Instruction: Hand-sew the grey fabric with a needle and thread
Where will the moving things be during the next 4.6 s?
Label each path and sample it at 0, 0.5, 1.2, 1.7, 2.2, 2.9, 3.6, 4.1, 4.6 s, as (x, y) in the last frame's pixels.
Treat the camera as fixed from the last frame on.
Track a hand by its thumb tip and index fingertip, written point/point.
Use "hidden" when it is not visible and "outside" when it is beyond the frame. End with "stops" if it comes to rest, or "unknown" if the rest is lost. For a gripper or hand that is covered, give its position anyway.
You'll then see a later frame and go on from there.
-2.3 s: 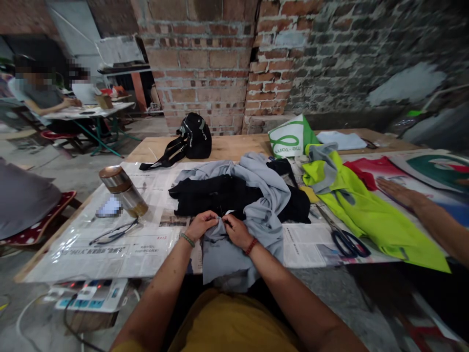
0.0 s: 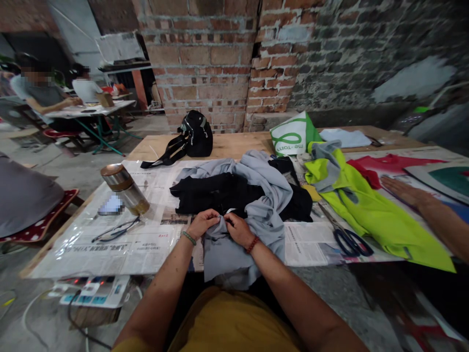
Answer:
right hand: (226, 223)/(222, 223) (226, 223)/(222, 223) (226, 223)/(222, 222) (223, 222)/(220, 222) (225, 224)/(222, 225) (226, 222)/(224, 218) (217, 222)/(218, 217) (218, 214)/(217, 216) (224, 213)/(224, 218)

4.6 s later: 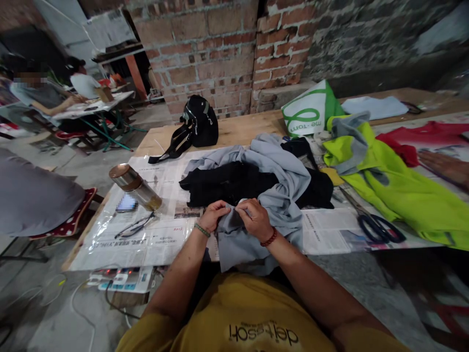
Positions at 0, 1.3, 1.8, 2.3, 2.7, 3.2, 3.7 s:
grey fabric garment: (251, 241) (266, 228) (270, 228) (268, 230) (255, 248) (252, 248) (254, 251)
sewing needle with thread: (236, 208) (313, 189) (326, 198) (304, 205) (237, 218) (232, 219) (233, 219)
right hand: (236, 208)/(237, 213) (316, 189)/(318, 187) (333, 200)/(330, 197) (307, 206)/(303, 203) (238, 222)/(236, 224) (235, 222)/(231, 223) (234, 223)/(232, 225)

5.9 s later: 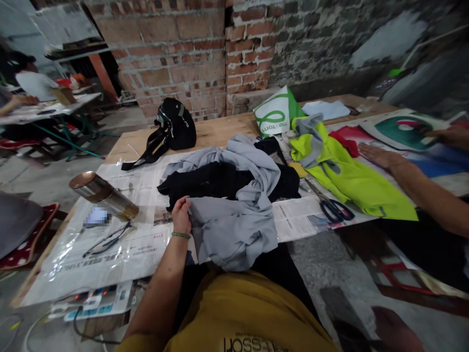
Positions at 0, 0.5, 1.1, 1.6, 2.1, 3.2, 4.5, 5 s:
sewing needle with thread: hidden (274, 237) (333, 205) (333, 204) (352, 205) (342, 215) hidden hidden
left hand: (191, 202)/(188, 197) (249, 230)/(259, 223) (232, 224)/(254, 238) (220, 219)/(239, 229) (215, 215)/(234, 224) (185, 223)/(197, 226) (244, 246)/(247, 234) (241, 244)/(246, 245)

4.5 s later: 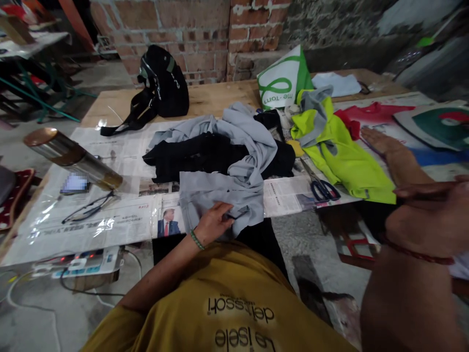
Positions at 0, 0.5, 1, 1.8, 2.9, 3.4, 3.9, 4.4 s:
sewing needle with thread: hidden hidden (433, 195) outside (333, 208) (335, 206) (340, 209) (344, 207)
left hand: (231, 219)/(235, 208) (228, 216)/(233, 218) (226, 203)/(226, 204) (225, 171)/(223, 170) (199, 200)/(204, 197) (202, 195)/(207, 188) (244, 210)/(243, 210) (242, 207)/(245, 211)

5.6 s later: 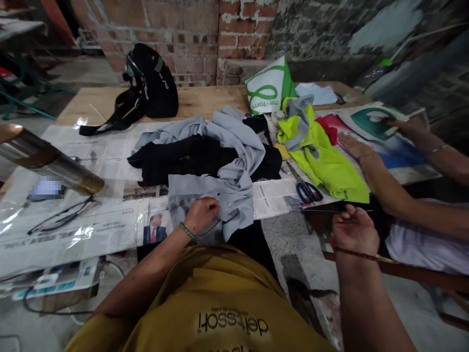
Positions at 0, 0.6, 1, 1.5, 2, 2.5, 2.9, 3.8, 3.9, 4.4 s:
grey fabric garment: (223, 195) (223, 195) (223, 195) (231, 198) (229, 196) (227, 195) (237, 201) (215, 198) (211, 199) (210, 202)
sewing needle with thread: (347, 209) (295, 200) (264, 194) (256, 166) (256, 168) (251, 178) (252, 179) (245, 180) (241, 185) (229, 195)
left hand: (217, 207)/(220, 211) (195, 194)/(198, 192) (216, 196)/(220, 192) (229, 181)/(231, 181) unknown

